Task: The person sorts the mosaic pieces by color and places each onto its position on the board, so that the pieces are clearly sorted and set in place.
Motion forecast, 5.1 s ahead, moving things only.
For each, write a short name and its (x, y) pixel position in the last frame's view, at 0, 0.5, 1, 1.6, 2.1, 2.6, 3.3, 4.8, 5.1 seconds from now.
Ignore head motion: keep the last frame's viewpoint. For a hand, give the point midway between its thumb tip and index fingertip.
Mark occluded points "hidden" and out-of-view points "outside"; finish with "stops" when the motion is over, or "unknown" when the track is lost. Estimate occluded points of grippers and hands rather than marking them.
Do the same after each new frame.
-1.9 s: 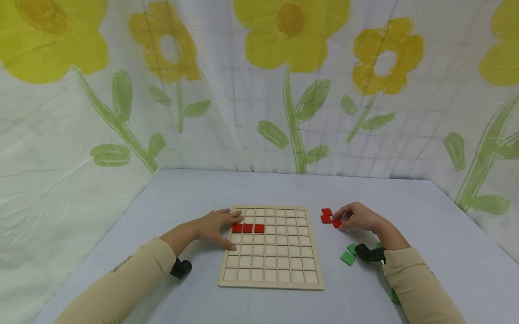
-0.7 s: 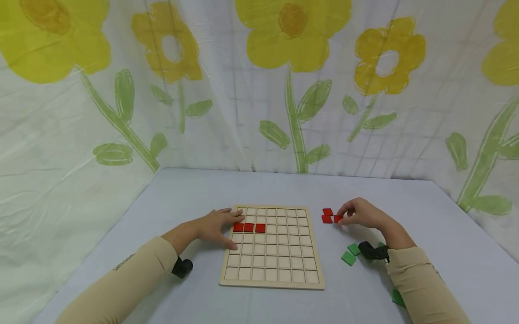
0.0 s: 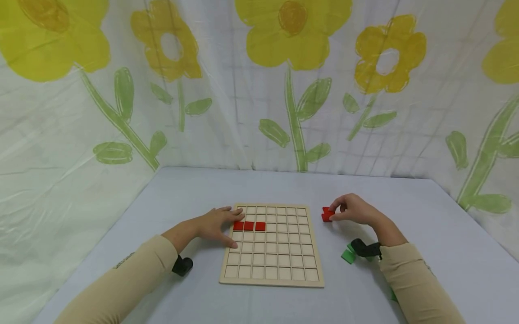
red square tile: (329, 214) (322, 211) (311, 214) (292, 217) (280, 217) (273, 218) (270, 223) stops
right hand: (327, 216) (319, 214) (307, 217) (288, 219) (276, 220) (268, 220) (266, 226) (267, 227) (278, 216)

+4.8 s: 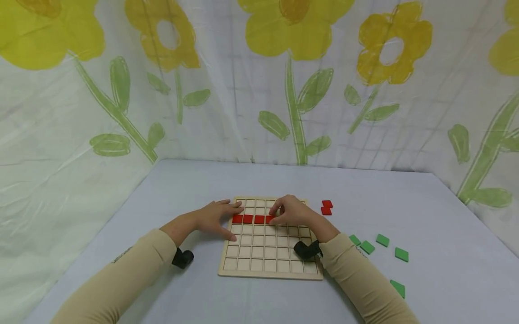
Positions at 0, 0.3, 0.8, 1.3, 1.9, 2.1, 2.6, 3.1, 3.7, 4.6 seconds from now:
right hand: (266, 221) (278, 210) (300, 197) (317, 193) (326, 203) stops

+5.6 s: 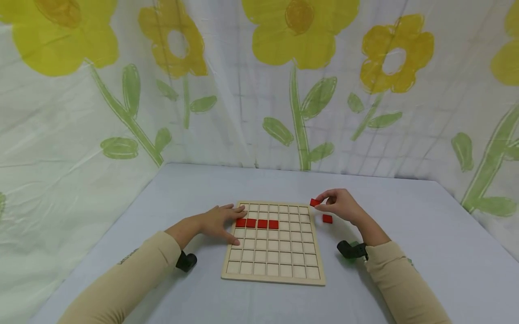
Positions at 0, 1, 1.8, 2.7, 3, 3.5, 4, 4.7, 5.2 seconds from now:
red square tile: (315, 202) (299, 207) (286, 212) (284, 223) stops
right hand: (313, 206) (297, 211) (283, 215) (281, 225) (282, 226) (282, 226) (282, 226) (304, 212) (320, 212)

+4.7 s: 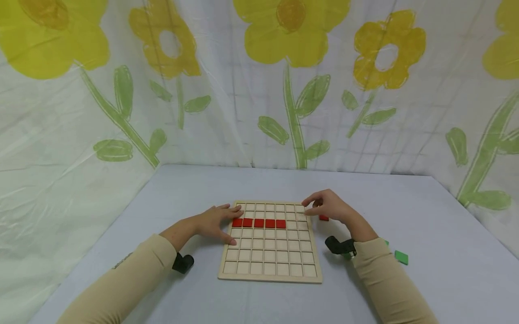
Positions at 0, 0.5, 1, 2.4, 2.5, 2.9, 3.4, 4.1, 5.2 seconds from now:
red square tile: (324, 218) (324, 218) (323, 216) (324, 217) (324, 216) (324, 217) (322, 214) (308, 211) (290, 221)
right hand: (300, 211) (316, 210) (320, 216) (321, 218) (321, 219) (321, 219) (320, 216) (305, 214) (286, 223)

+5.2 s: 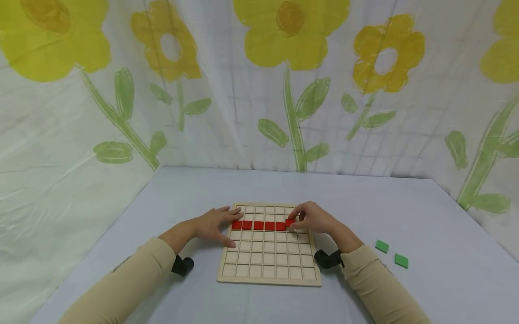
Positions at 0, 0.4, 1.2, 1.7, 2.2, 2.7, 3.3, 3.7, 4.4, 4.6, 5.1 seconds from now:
right hand: (286, 225) (287, 226) (287, 227) (290, 225) (315, 228) (346, 237) (383, 256) (391, 274) (399, 291) (399, 294) (400, 297)

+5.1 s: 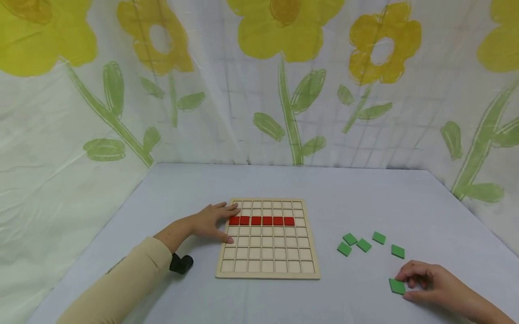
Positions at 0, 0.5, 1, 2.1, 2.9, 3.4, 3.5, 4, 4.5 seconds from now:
green square tile: (397, 286) (396, 283) (382, 261) (331, 238) (286, 222) (267, 208) (263, 210) (245, 218) (235, 220)
right hand: (398, 288) (397, 283) (383, 262) (333, 241) (286, 224) (266, 211) (262, 212) (244, 219) (234, 222)

